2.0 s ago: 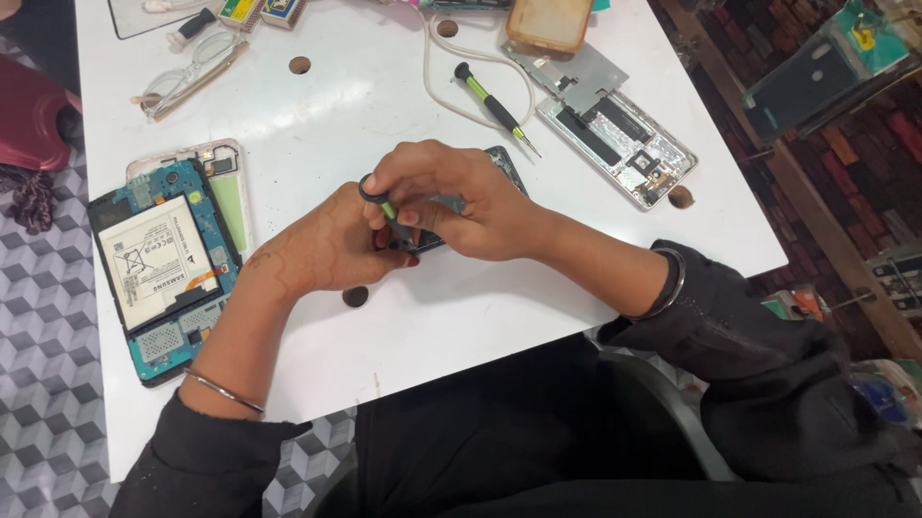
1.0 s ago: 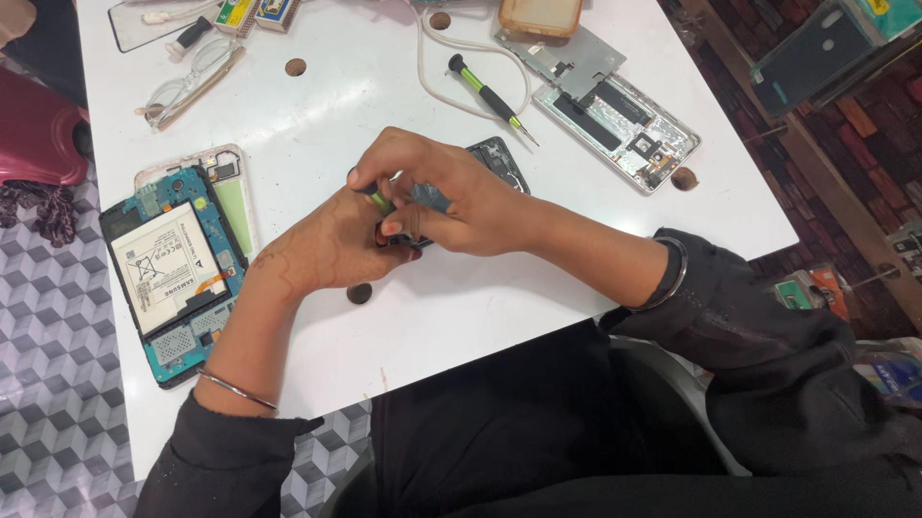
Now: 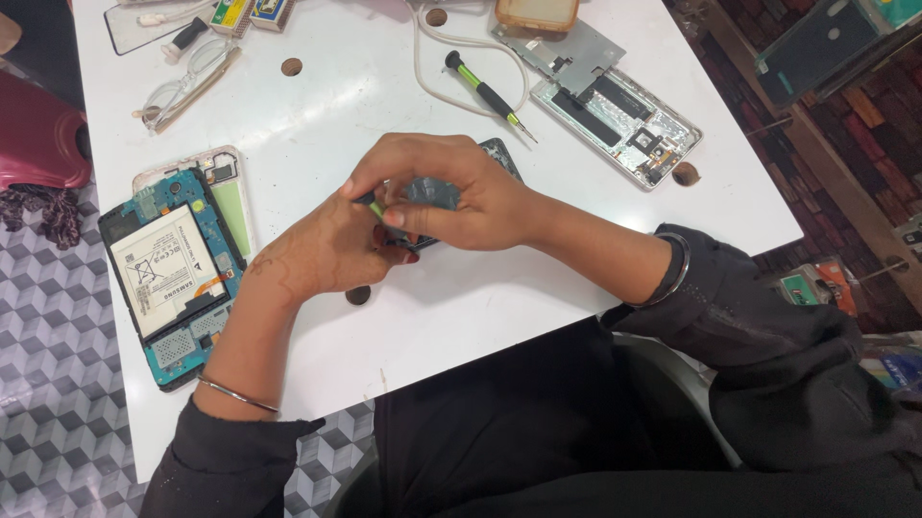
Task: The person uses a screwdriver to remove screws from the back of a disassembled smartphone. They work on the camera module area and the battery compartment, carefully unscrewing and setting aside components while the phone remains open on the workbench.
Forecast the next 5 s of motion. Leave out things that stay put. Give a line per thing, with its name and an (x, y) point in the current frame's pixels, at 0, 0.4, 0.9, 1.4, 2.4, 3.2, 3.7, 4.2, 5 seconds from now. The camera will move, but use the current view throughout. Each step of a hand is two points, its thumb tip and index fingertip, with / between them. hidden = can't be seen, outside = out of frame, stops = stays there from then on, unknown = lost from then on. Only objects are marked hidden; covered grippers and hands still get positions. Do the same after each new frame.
green and black precision screwdriver: (377, 211) (381, 206) (382, 208) (377, 216) (383, 230) (381, 226) (383, 226) (383, 225) (398, 201)
right hand: (385, 221)/(360, 200) (392, 209)/(362, 178) (400, 208)/(368, 179) (386, 225)/(360, 200) (394, 224)/(372, 221) (394, 238)/(375, 220) (399, 234)/(377, 218) (390, 240)/(375, 215) (408, 205)/(397, 177)

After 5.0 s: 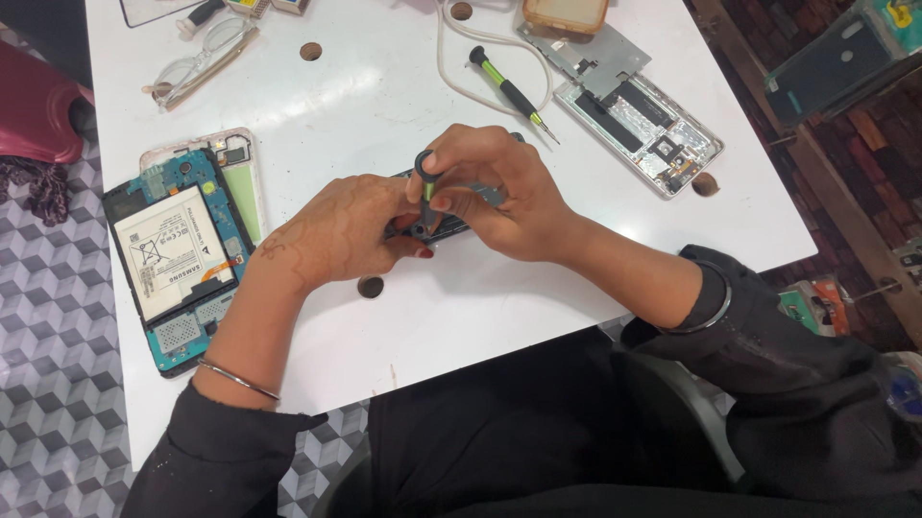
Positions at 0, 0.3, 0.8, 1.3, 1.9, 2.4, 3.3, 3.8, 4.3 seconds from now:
green and black precision screwdriver: (428, 191) (428, 190) (419, 203) (406, 225) (407, 226) (409, 231) (421, 209) (455, 166) (489, 108)
left hand: (423, 256)/(408, 227) (420, 258)/(404, 241) (418, 255)/(400, 242) (402, 246)/(407, 228) (399, 251)/(410, 241) (403, 260)/(417, 221) (411, 251)/(419, 226) (414, 243)/(419, 235) (402, 237)/(417, 225)
right hand: (435, 196)/(432, 166) (434, 197)/(430, 165) (422, 220)/(419, 187) (412, 254)/(402, 226) (424, 232)/(410, 221) (412, 263)/(408, 231) (420, 222)/(419, 189) (455, 178)/(471, 140) (487, 125)/(520, 76)

